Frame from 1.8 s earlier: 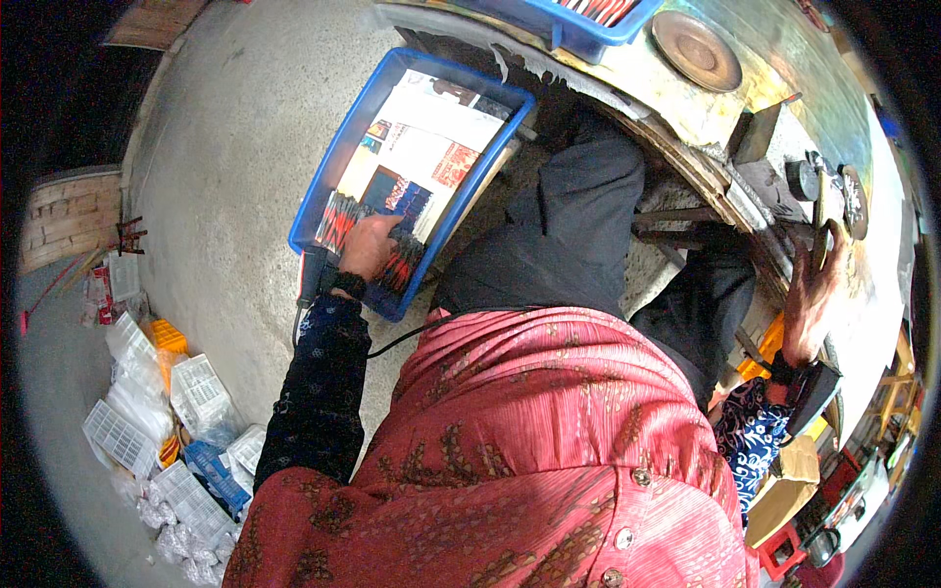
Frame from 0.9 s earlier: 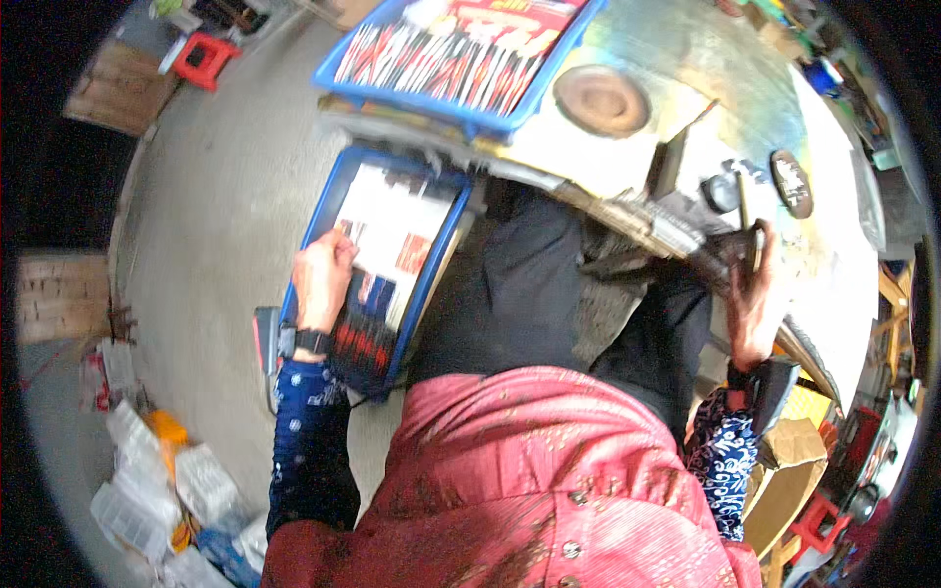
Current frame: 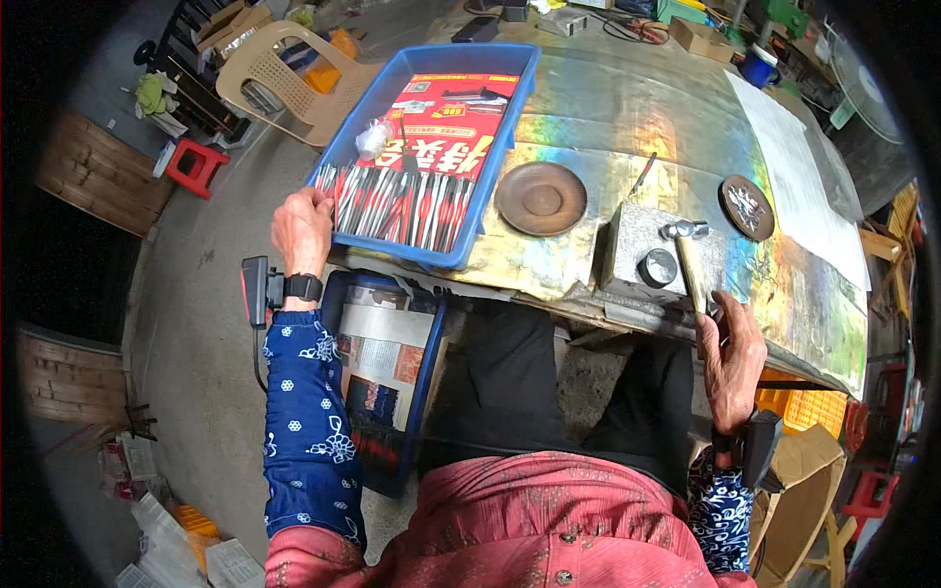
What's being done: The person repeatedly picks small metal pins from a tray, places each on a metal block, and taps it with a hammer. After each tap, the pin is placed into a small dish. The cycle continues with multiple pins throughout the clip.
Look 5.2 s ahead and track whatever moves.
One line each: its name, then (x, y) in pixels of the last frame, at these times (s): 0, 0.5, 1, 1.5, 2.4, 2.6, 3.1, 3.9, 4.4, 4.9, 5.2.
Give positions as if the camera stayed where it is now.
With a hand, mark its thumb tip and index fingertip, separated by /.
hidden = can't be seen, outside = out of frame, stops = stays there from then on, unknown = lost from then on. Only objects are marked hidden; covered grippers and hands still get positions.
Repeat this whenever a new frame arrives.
red and dark metal pin: hidden hidden (337, 157) (445, 174) (604, 210) (616, 230) (624, 250) (623, 258) (611, 256) (622, 215) (630, 217)
left hand: (327, 201)/(322, 199) (323, 206)/(314, 206) (341, 169)/(342, 168) (456, 188)/(459, 177) (616, 232)/(618, 225) (623, 240)/(628, 232) (633, 259)/(635, 249) (638, 273)/(639, 258) (629, 274)/(631, 265) (638, 240)/(640, 228) (644, 243)/(647, 233)
right hand: (708, 319)/(723, 294) (716, 311)/(727, 295) (748, 297)/(753, 288) (738, 271)/(741, 275) (734, 276)/(740, 271) (707, 294)/(708, 291) (675, 314)/(678, 297) (669, 319)/(679, 311) (659, 311)/(666, 311) (695, 310)/(707, 298) (693, 324)/(705, 305)

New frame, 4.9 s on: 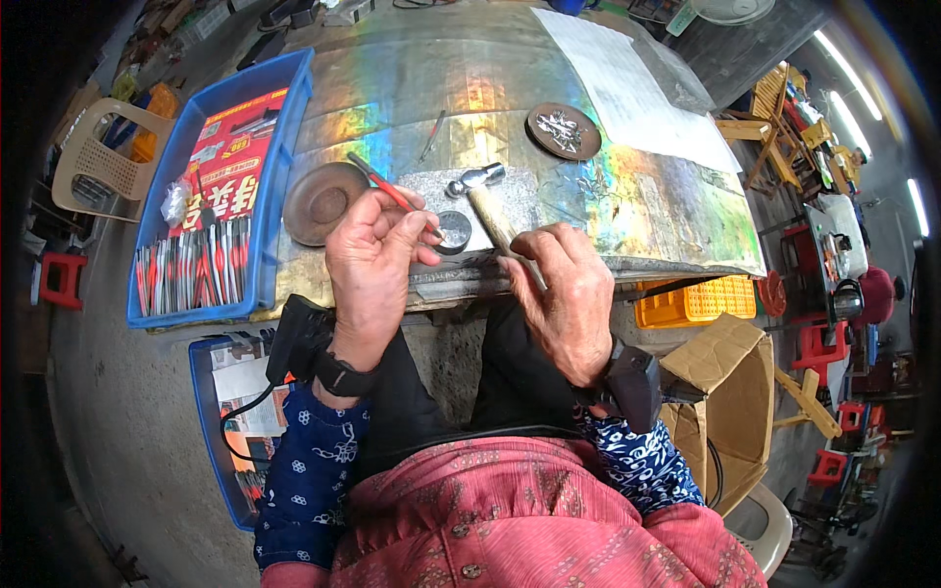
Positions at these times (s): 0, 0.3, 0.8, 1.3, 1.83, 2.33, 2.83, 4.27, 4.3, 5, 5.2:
wooden-handled ball-peen hammer: (494, 225) (498, 225) (496, 224) (581, 171) (717, 161) (604, 168) (588, 187) (511, 225) (509, 223) (514, 231) (514, 231)
red and dark metal pin: (394, 194) (406, 193) (422, 197) (456, 211) (464, 211) (463, 211) (462, 209) (330, 209) stops
left hand: (419, 213)/(420, 200) (431, 212)/(431, 202) (439, 217)/(437, 209) (451, 223)/(450, 211) (452, 226)/(451, 208) (451, 225)/(450, 208) (452, 223)/(448, 208) (302, 221)/(305, 217) (291, 224)/(292, 219) (212, 268)/(201, 272) (213, 269)/(194, 274)
right hand: (513, 260)/(522, 244) (521, 273)/(527, 250) (514, 281)/(528, 242) (601, 240)/(616, 210) (702, 299)/(715, 227) (674, 284)/(676, 218) (631, 264)/(625, 223) (544, 274)/(550, 232) (546, 272)/(552, 232) (544, 269)/(550, 234) (548, 259)/(554, 227)

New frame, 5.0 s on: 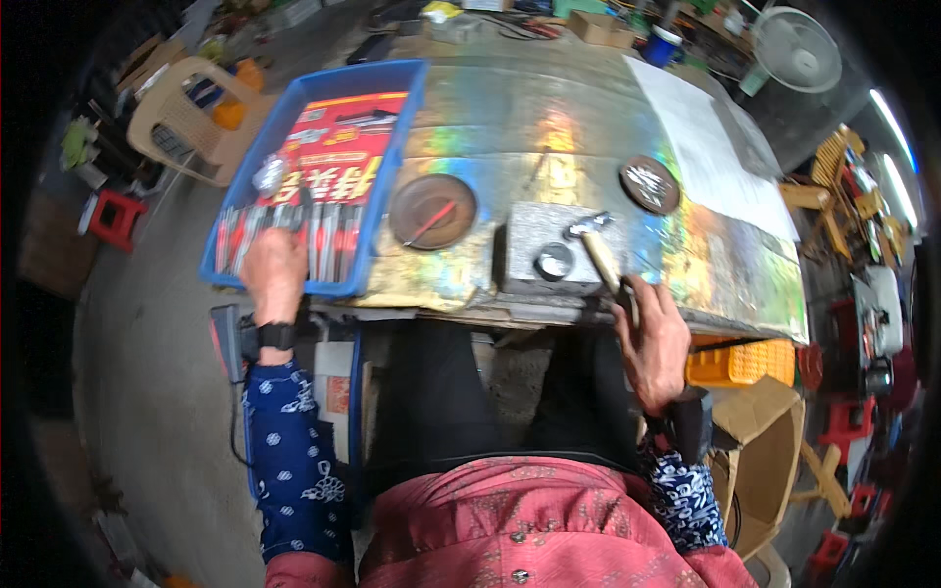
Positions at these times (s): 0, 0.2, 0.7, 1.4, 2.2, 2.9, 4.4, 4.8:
red and dark metal pin: hidden hidden hidden (294, 191) (502, 226) (520, 249) (512, 274) (503, 222)
left hand: (301, 245)/(288, 246) (301, 246)/(281, 246) (286, 246)/(276, 242) (302, 208)/(301, 201) (511, 235)/(507, 223) (541, 266)/(540, 255) (531, 286)/(533, 273) (524, 237)/(525, 227)
right hand: (623, 307)/(633, 277) (628, 299)/(638, 271) (665, 263)/(669, 252) (639, 243)/(641, 243) (658, 258)/(660, 245) (607, 309)/(607, 299) (567, 317)/(574, 316) (617, 308)/(629, 280)

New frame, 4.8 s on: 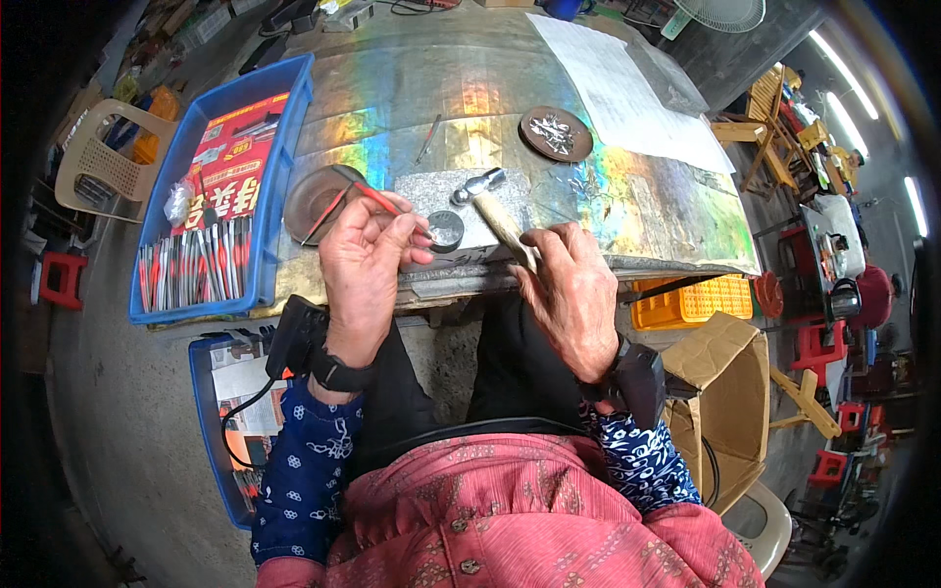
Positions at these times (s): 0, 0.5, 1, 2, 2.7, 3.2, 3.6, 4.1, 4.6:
wooden-handled ball-peen hammer: (503, 228) (501, 225) (502, 224) (550, 202) (541, 187) (568, 194) (537, 215) (513, 213) (503, 217)
red and dark metal pin: (382, 201) (401, 192) (405, 194) (454, 209) (455, 209) (454, 212) (352, 192) (338, 205) (329, 213)
left hand: (406, 213)/(407, 202) (421, 210)/(419, 198) (425, 209)/(423, 200) (446, 226)/(445, 210) (446, 225)/(444, 209) (447, 224)/(443, 208) (349, 211)/(344, 197) (319, 226)/(321, 227) (227, 234)/(229, 230)
right hand: (526, 268)/(532, 236) (522, 276)/(528, 231) (521, 276)/(527, 230) (592, 267)/(600, 224) (609, 267)/(605, 205) (612, 270)/(611, 216) (569, 254)/(573, 219) (546, 267)/(544, 217) (529, 260)/(534, 219)

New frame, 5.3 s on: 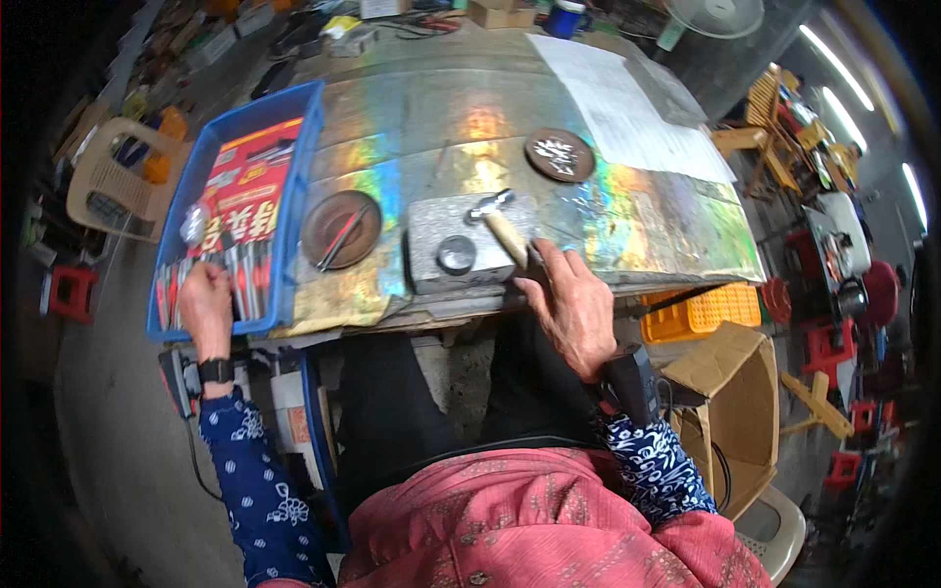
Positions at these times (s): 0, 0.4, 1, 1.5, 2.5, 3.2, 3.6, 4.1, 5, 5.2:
red and dark metal pin: hidden (225, 231) (387, 238) (411, 233) (415, 264) (415, 272) (416, 271) (410, 273) (425, 221) (448, 232)
left hand: (220, 272)/(214, 274) (231, 235)/(232, 221) (385, 230)/(390, 220) (418, 244)/(416, 232) (432, 278)/(439, 260) (429, 284)/(440, 266) (429, 282)/(439, 264) (433, 282)/(438, 269) (441, 238)/(443, 229) (448, 244)/(448, 236)
right hand: (526, 283)/(540, 244) (563, 234)/(564, 221) (537, 224)/(536, 217) (550, 224)/(558, 216) (493, 306)/(491, 295) (488, 309)/(493, 306) (487, 307)/(492, 302) (475, 310)/(485, 302) (531, 291)/(538, 249) (530, 283)/(537, 247)

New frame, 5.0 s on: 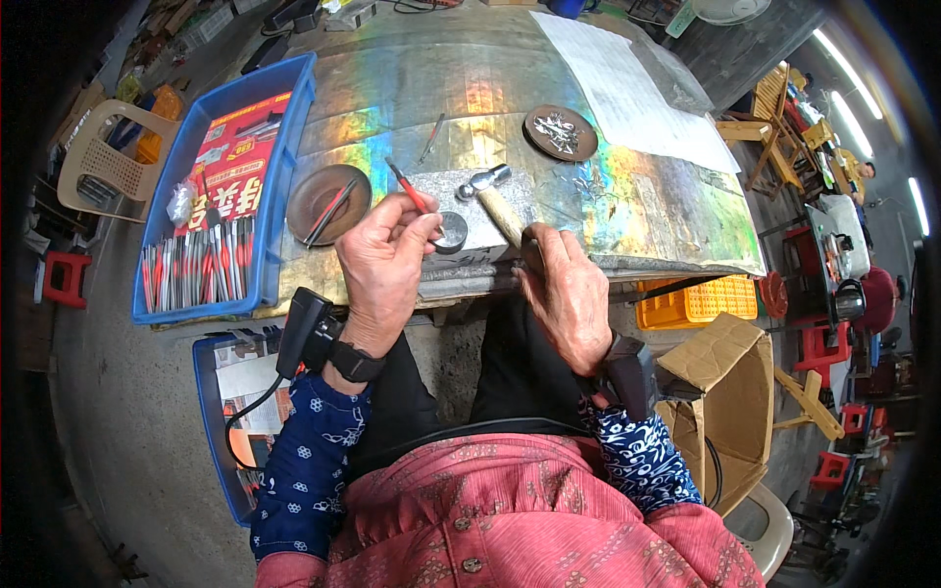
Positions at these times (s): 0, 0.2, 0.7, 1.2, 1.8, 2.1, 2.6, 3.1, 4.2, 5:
wooden-handled ball-peen hammer: (504, 220) (506, 220) (552, 207) (547, 195) (540, 208) (554, 195) (530, 220) (514, 221) (517, 218) (497, 239)
red and dark metal pin: (415, 197) (439, 208) (454, 211) (456, 215) (456, 215) (448, 206) (319, 199) (335, 205) (328, 211) (328, 211)
left hand: (432, 214)/(434, 205) (438, 222)/(439, 212) (450, 225)/(449, 209) (449, 228)/(447, 211) (448, 227)/(446, 210) (441, 220)/(441, 208) (343, 220)/(340, 204) (318, 234)/(321, 230) (224, 261)/(215, 263) (197, 255)/(190, 256)
right hand: (526, 273)/(534, 229) (525, 265)/(533, 227) (592, 272)/(608, 227) (594, 281)/(597, 228) (588, 264)/(582, 218) (588, 254)/(592, 218) (554, 256)/(560, 225) (532, 263)/(540, 226) (536, 267)/(544, 224) (541, 218)/(544, 211)

